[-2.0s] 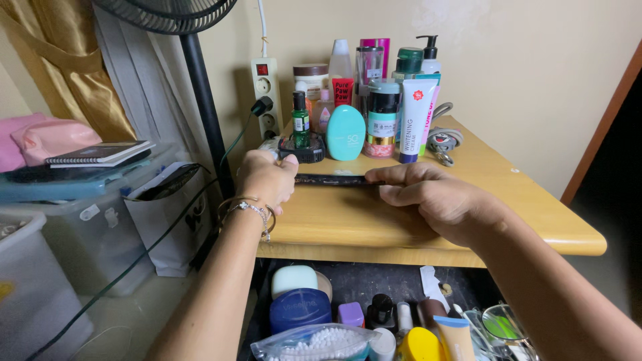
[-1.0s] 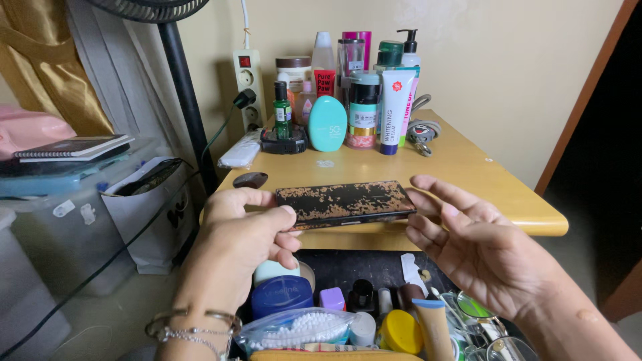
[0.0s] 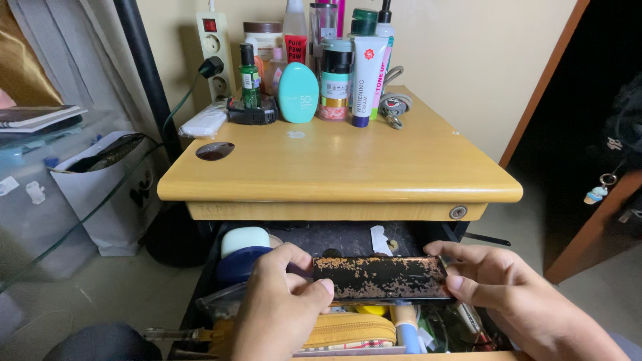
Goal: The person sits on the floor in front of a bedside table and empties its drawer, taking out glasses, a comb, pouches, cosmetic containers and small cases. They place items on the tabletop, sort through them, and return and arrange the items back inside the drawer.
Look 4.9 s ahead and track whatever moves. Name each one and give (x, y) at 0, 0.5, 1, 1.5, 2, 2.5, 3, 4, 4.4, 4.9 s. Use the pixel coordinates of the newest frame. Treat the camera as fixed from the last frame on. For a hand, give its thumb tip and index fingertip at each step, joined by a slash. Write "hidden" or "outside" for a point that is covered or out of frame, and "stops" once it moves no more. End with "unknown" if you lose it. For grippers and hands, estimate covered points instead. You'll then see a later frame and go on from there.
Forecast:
black and copper speckled makeup palette: (379, 279) (385, 269) (390, 281) (408, 299) (393, 307) (379, 319) (348, 331) (336, 337) (333, 332) (320, 331)
plaid pouch with mustard zipper: (333, 332) (333, 332) (333, 332) (333, 332) (333, 332) (294, 311) (302, 310) stops
left hand: (329, 282)/(303, 262) (340, 271)/(315, 254) (335, 281)/(314, 249) (275, 349)/(272, 321) outside (287, 358)/(282, 333) outside/(285, 333) outside/(269, 332) outside/(264, 325) outside/(239, 324)
right hand: (444, 275)/(427, 258) (448, 294)/(432, 255) (438, 290)/(417, 270) (457, 295)/(437, 276) (439, 303)/(421, 291) (430, 320)/(412, 303) (404, 343)/(382, 327) (437, 329)/(418, 328) (432, 329)/(411, 327) (415, 334)/(397, 331)

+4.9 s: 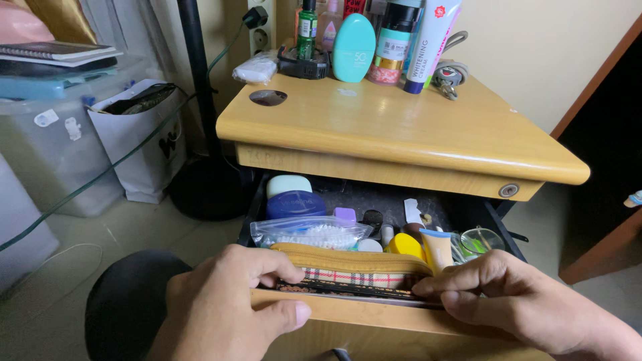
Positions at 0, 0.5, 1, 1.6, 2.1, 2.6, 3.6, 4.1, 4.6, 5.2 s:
black and copper speckled makeup palette: (351, 291) (338, 290) (332, 288) (351, 290) (333, 285) stops
dark brown sunglass lens: (268, 97) (268, 97) (268, 97) (268, 97) (268, 97) (268, 97) (268, 97) (297, 93) (310, 158) (315, 220)
left hand: (301, 309)/(281, 271) (287, 306)/(260, 276) (283, 298)/(260, 272) (328, 312)/(326, 291) (284, 196)/(273, 189) (279, 112)/(259, 98) (293, 105)/(267, 93) (289, 85)/(279, 69) (302, 154)/(297, 145) (310, 212)/(306, 204)
right hand: (450, 305)/(429, 301) (435, 308)/(420, 319) (437, 299)/(410, 297) (416, 296)/(395, 299) (435, 268)/(417, 281) (455, 270)/(438, 274) (400, 134)/(371, 128) (406, 126)/(372, 131) (371, 164)/(350, 174) (345, 216)/(347, 231)

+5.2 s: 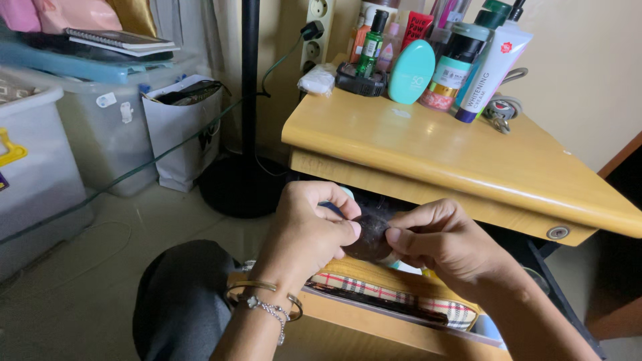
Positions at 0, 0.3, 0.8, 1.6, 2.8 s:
dark brown sunglass lens: (368, 237) (372, 245) (375, 263) (373, 282) (364, 302)
left hand: (356, 227)/(353, 218) (361, 234)/(356, 228) (358, 255)/(357, 247) (350, 278)/(351, 269) (355, 270)/(355, 263)
right hand: (390, 236)/(389, 251) (392, 246)/(411, 266) (396, 264)/(414, 283) (399, 277)/(387, 275) (393, 278)/(376, 273)

